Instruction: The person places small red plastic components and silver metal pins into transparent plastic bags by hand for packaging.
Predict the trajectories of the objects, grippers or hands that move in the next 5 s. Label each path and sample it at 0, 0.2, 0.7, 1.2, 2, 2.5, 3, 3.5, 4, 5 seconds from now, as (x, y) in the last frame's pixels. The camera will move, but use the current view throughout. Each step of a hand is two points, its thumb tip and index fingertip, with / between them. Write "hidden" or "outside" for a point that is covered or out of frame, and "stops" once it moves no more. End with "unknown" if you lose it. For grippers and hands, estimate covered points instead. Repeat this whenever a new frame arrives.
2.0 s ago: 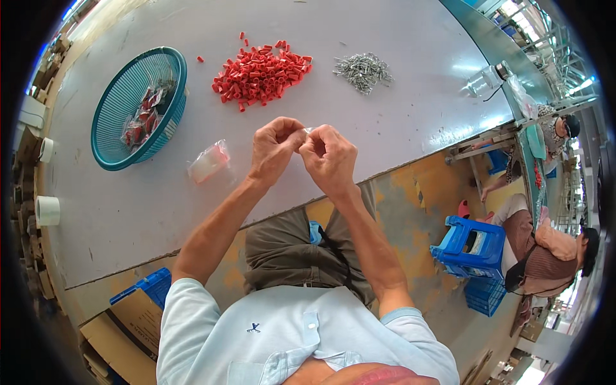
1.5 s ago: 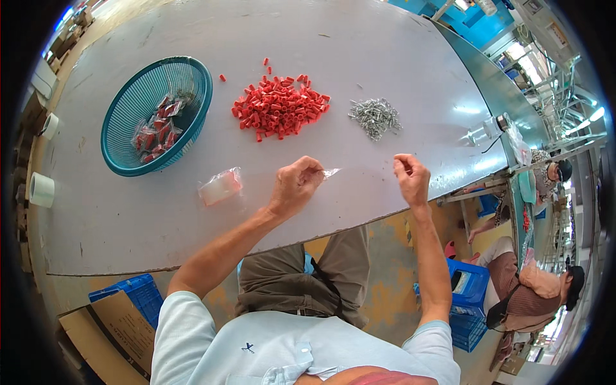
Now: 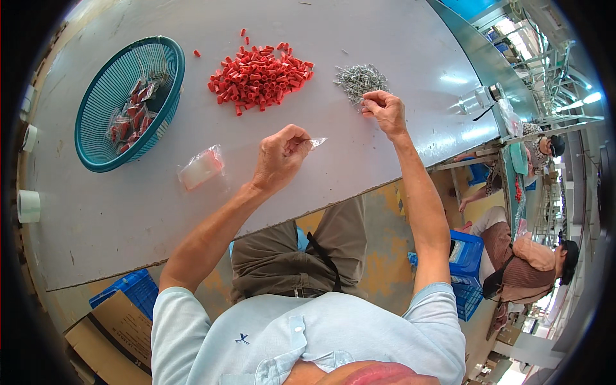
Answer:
small clear plastic bag: (317, 142) (316, 141) (302, 133) (300, 127) (306, 140) (307, 141) (306, 137) (299, 130) (301, 127) (305, 132)
silver metal pins: hidden (362, 103) (346, 112) (308, 133) hidden hidden hidden hidden hidden hidden
small red plastic component: hidden hidden hidden hidden hidden hidden hidden hidden (311, 74) (308, 130)
left hand: (309, 145)/(307, 142) (309, 143)/(307, 140) (295, 133)/(294, 132) (293, 128)/(291, 127) (305, 138)/(305, 136) (304, 139)/(302, 135) (301, 135)/(301, 133) (292, 130)/(293, 129) (293, 129)/(295, 128) (302, 132)/(303, 130)
right hand: (365, 100)/(363, 97) (365, 101)/(364, 97) (353, 114)/(351, 110) (315, 135)/(313, 130) (312, 132)/(312, 128) (309, 138)/(310, 135) (311, 133)/(308, 133) (317, 117)/(317, 116) (313, 77)/(316, 72) (309, 129)/(310, 124)

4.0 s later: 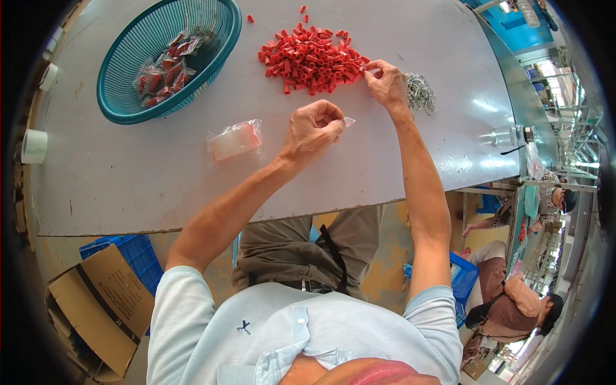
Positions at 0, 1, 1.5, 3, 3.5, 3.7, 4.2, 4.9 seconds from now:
small clear plastic bag: (347, 122) (351, 128) (346, 126) (351, 124) (338, 129) (339, 128) (341, 131) (344, 135)
small red plastic component: (364, 69) (354, 127) (345, 125) hidden hidden hidden hidden hidden
small red plastic component: hidden hidden hidden (354, 124) (342, 129) hidden hidden hidden
left hand: (340, 122)/(341, 122) (349, 128)/(349, 125) (339, 124)/(338, 123) (342, 123)/(342, 120) (335, 125)/(335, 123) (329, 124)/(331, 122) (316, 121)/(317, 120) (337, 120)/(339, 120)
right hand: (365, 73)/(368, 69) (356, 126)/(358, 122) (364, 112)/(363, 112) (357, 127)/(360, 116) (346, 132)/(346, 129) (346, 134)/(352, 135) (336, 133)/(336, 125) (365, 140)/(361, 139)

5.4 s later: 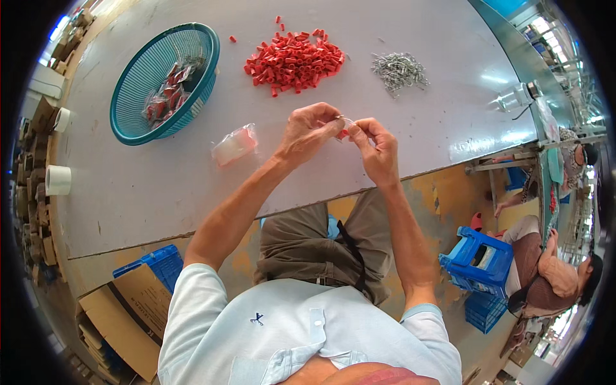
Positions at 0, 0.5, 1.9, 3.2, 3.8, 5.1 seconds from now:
small clear plastic bag: (344, 129) (346, 134) (346, 141) (327, 134) (330, 137) (260, 91)
left hand: (341, 124)/(341, 121) (343, 126)/(343, 124) (343, 131)/(345, 129) (324, 120)/(324, 121) (328, 124)/(328, 125) (202, 373)/(249, 366)
right hand: (351, 128)/(350, 127) (354, 129)/(352, 128) (352, 134)/(351, 131) (339, 133)/(339, 130) (338, 135)/(339, 135) (253, 71)/(252, 69)

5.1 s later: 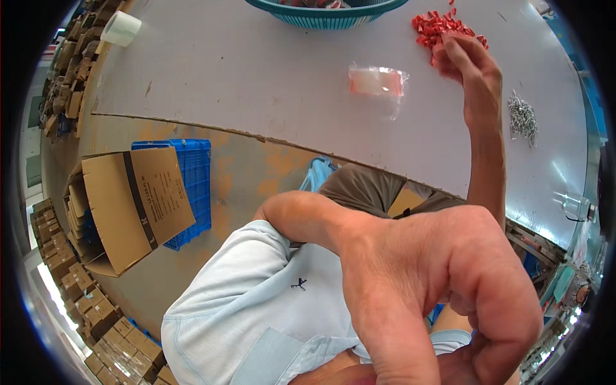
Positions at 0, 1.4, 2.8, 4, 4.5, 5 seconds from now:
small clear plastic bag: hidden (396, 90) (469, 131) (478, 129) stops
left hand: outside/(423, 365) (377, 105)/(379, 96) (459, 131)/(460, 127) (471, 138)/(466, 133) (472, 127)/(470, 126) (470, 127)/(471, 127)
right hand: (448, 39)/(442, 35) (405, 95)/(400, 96) (479, 141)/(479, 136) (481, 136)/(474, 134) (476, 141)/(478, 142) (475, 142)/(477, 137)

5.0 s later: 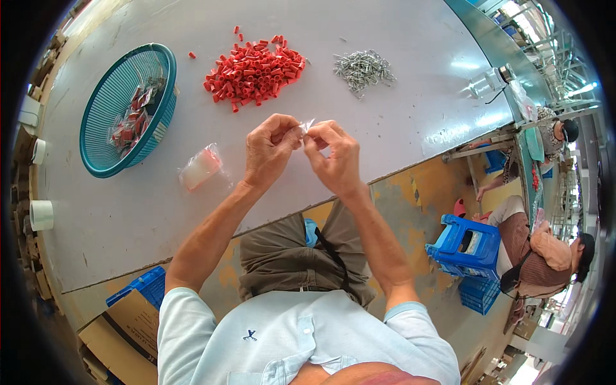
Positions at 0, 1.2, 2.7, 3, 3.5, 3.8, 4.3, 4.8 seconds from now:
small clear plastic bag: (305, 128) (307, 121) (304, 119) (304, 113) (299, 118) (296, 111) (299, 115) (301, 115)
silver metal pin: hidden (352, 86) (308, 120) (306, 118) hidden hidden hidden hidden
left hand: (299, 129)/(300, 128) (300, 126)/(298, 125) (298, 125)/(297, 121) (297, 123)/(296, 121) (291, 122)/(291, 121) stops
right hand: (309, 138)/(309, 133) (355, 90)/(354, 90) (315, 118)/(313, 113) (309, 120)/(308, 111) (310, 125)/(311, 120) (376, 90)/(377, 86) (367, 88)/(368, 89) (365, 90)/(363, 88)

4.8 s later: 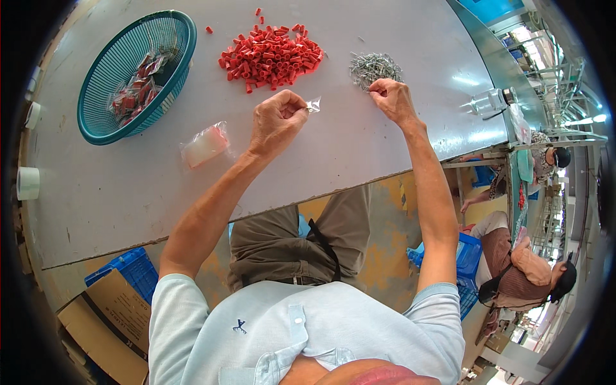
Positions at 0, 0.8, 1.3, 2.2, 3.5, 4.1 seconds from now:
silver metal pin: (369, 91) (319, 111) hidden hidden hidden hidden
small red plastic component: hidden hidden hidden (318, 65) (314, 113) hidden
right hand: (374, 91)/(373, 89) (318, 111)/(323, 104) (326, 111)/(325, 110) (317, 66)/(320, 60) (316, 116)/(320, 111) (335, 78)/(337, 72)

